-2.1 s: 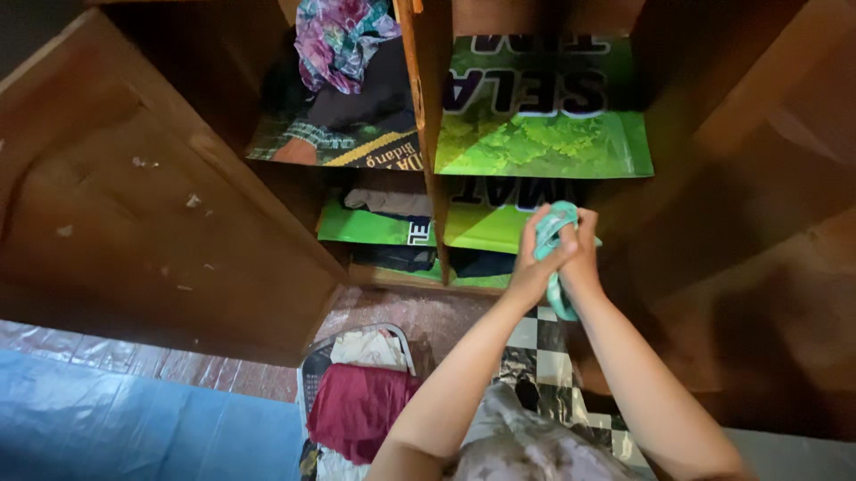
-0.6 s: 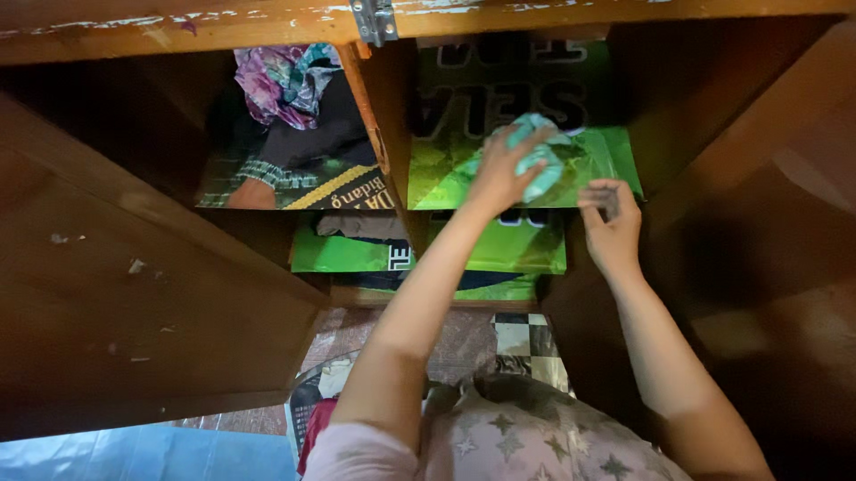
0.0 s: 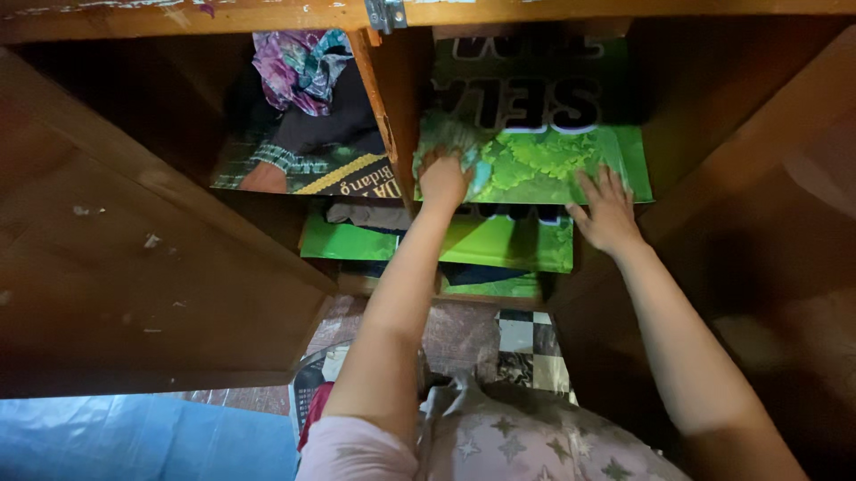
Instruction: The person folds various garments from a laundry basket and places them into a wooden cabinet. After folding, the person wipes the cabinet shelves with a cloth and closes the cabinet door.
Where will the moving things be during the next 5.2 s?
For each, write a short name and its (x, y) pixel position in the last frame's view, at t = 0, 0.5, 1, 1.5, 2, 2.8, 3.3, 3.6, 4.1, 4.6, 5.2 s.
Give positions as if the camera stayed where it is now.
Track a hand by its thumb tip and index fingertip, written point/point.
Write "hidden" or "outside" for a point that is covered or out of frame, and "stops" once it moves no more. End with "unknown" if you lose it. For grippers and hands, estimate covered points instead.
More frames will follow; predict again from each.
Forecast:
teal cleaning cloth: (452, 147) (526, 163) (454, 153) (520, 171) (453, 136) (479, 135) (416, 80) (418, 132) (414, 74) (402, 74) (416, 142)
left hand: (474, 171)/(459, 158) (549, 192)/(546, 166) (472, 175)/(465, 156) (540, 193)/(538, 181) (464, 153)/(462, 151) (525, 148)/(527, 131) (435, 137)/(433, 108) (438, 166)/(435, 148) (436, 114)/(430, 86) (437, 97)/(438, 64) (442, 165)/(439, 151)
right hand: (566, 206)/(580, 168) (567, 239)/(575, 177) (571, 247)/(577, 179) (572, 247)/(577, 175) (572, 249)/(584, 174) (576, 250)/(583, 176) (565, 251)/(579, 178) stops

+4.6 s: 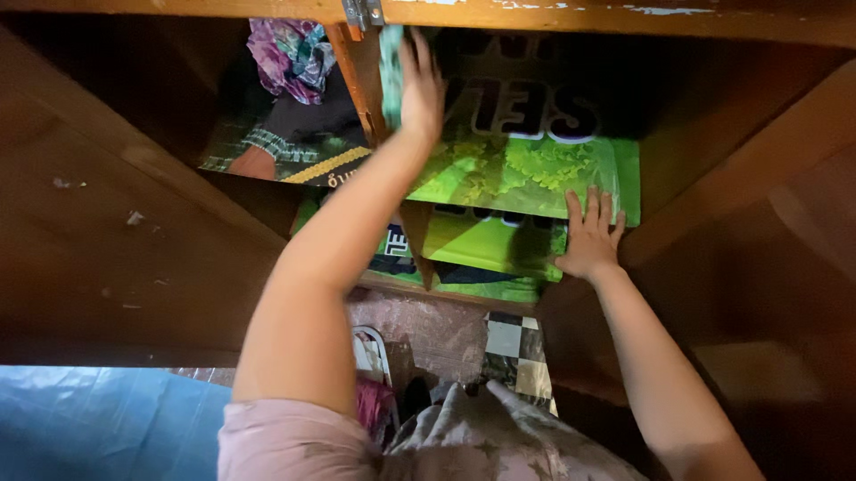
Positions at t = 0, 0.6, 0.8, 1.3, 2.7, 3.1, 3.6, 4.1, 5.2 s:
teal cleaning cloth: (393, 72) (407, 142) (390, 76) (406, 65) (409, 146) (394, 59) (415, 102) (392, 56) (409, 79)
left hand: (428, 97)/(431, 64) (431, 167)/(429, 152) (427, 117)/(428, 100) (432, 101)/(433, 93) (435, 167)/(435, 163) (443, 62)/(447, 31) (444, 128)/(444, 108) (436, 22)/(428, 6) outside

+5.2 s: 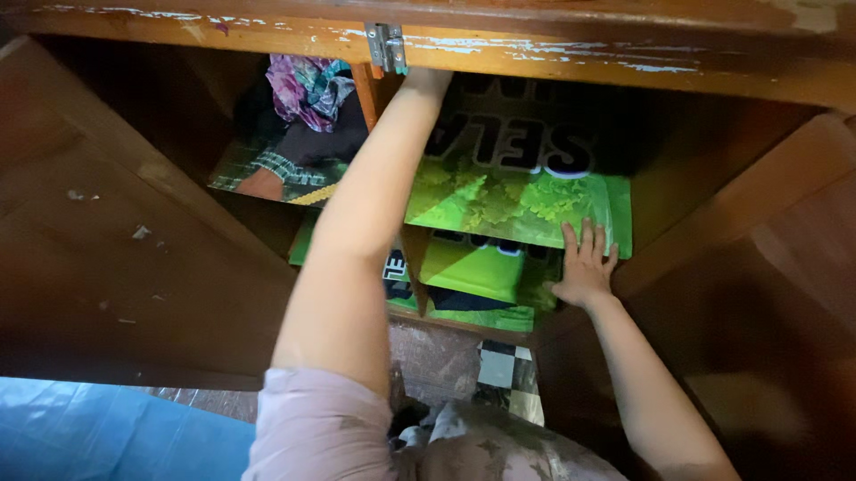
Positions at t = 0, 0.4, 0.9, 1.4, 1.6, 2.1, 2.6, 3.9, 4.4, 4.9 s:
teal cleaning cloth: (413, 112) (419, 120) (389, 104) (416, 101) (416, 143) (544, 181) (709, 203) (656, 188) (743, 135) (669, 165)
left hand: (451, 40)/(447, 11) (438, 136)/(441, 117) (426, 117)/(428, 105) (437, 125)/(436, 125) (438, 164)/(436, 162) (548, 171)/(540, 148) (688, 202)/(678, 183) (524, 250)/(511, 182) stops
right hand: (547, 289)/(567, 221) (545, 292)/(565, 225) (547, 292)/(567, 227) (549, 293)/(568, 225) (548, 294)/(566, 226) (553, 293)/(573, 225) (668, 253)/(750, 218) (630, 222)/(642, 217) (672, 85)/(704, 61) (627, 182)/(642, 152)

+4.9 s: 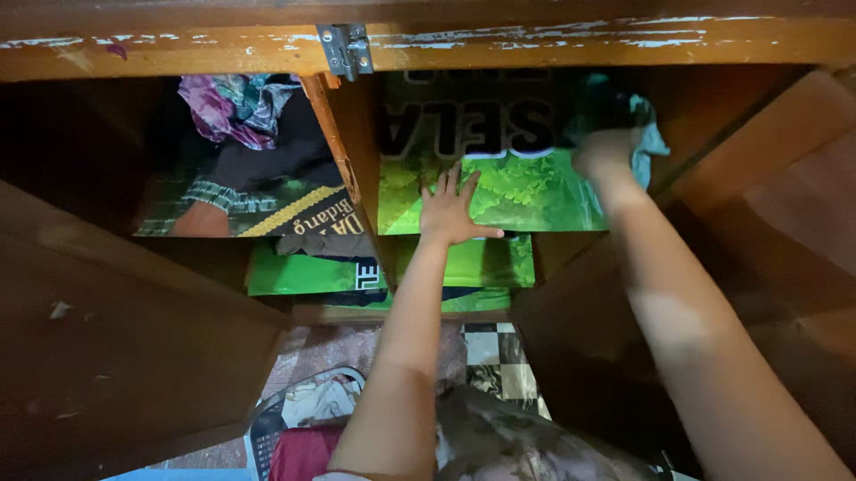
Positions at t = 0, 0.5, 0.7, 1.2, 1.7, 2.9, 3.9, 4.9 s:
teal cleaning cloth: (621, 131) (699, 87) (665, 79) (657, 117) (674, 75) (613, 93) (636, 77) (573, 182)
right hand: (583, 153)/(593, 121) (622, 45)/(632, 23) (593, 64)/(594, 29) (603, 133)/(619, 131) (593, 49)/(605, 12) (589, 89)/(594, 62) (574, 71)/(584, 36) (537, 168)/(562, 146)

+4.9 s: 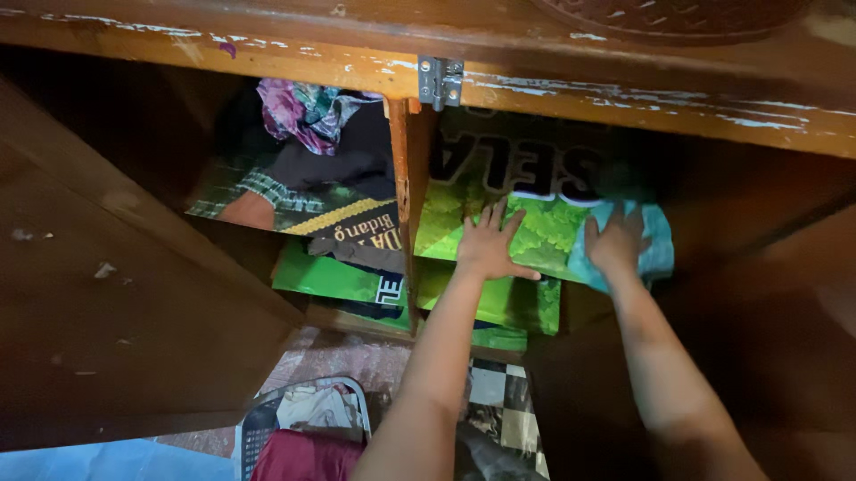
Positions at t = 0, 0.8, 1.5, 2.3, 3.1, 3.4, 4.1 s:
teal cleaning cloth: (623, 242) (592, 244) (565, 256) (539, 197) (604, 155) (592, 141) (457, 118)
left hand: (537, 282)/(522, 208) (505, 225)/(483, 195) (505, 233)/(486, 200) (506, 239)/(481, 201) (522, 255)/(475, 202) (520, 253)/(473, 197) (514, 247)/(466, 189)
right hand: (589, 221)/(618, 204) (555, 249)/(572, 220) (528, 264)/(544, 235) (503, 194)/(513, 175) (549, 150)/(585, 122) (513, 126)/(534, 94) (436, 132)/(437, 102)

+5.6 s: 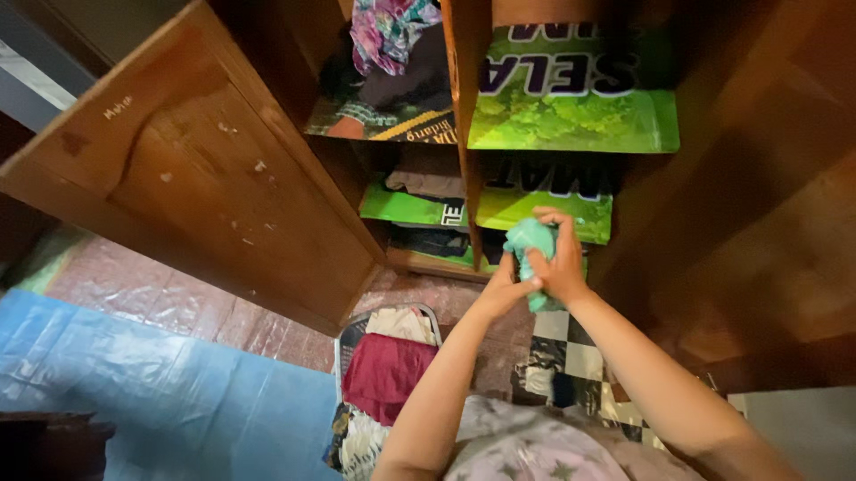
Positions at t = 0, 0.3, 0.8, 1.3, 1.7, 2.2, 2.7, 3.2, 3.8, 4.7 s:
teal cleaning cloth: (531, 254) (545, 263) (592, 196) (664, 90) (609, 107) (616, 115) (574, 84) (619, 94) (546, 94) (567, 82)
left hand: (540, 280)/(523, 238) (539, 263)/(541, 252) (558, 214)/(545, 212) (566, 184)/(548, 166) (553, 185)/(536, 166) (549, 155)/(534, 114) (526, 168)/(512, 115) (529, 167)/(515, 116) stops
right hand: (533, 250)/(543, 223) (554, 258)/(552, 221) (590, 201)/(616, 159) (664, 126)/(670, 78) (594, 119)/(619, 94) (603, 119)/(628, 98) (564, 95)/(585, 71) (603, 100)/(630, 76) (531, 103)/(545, 77) (555, 87)/(576, 81)

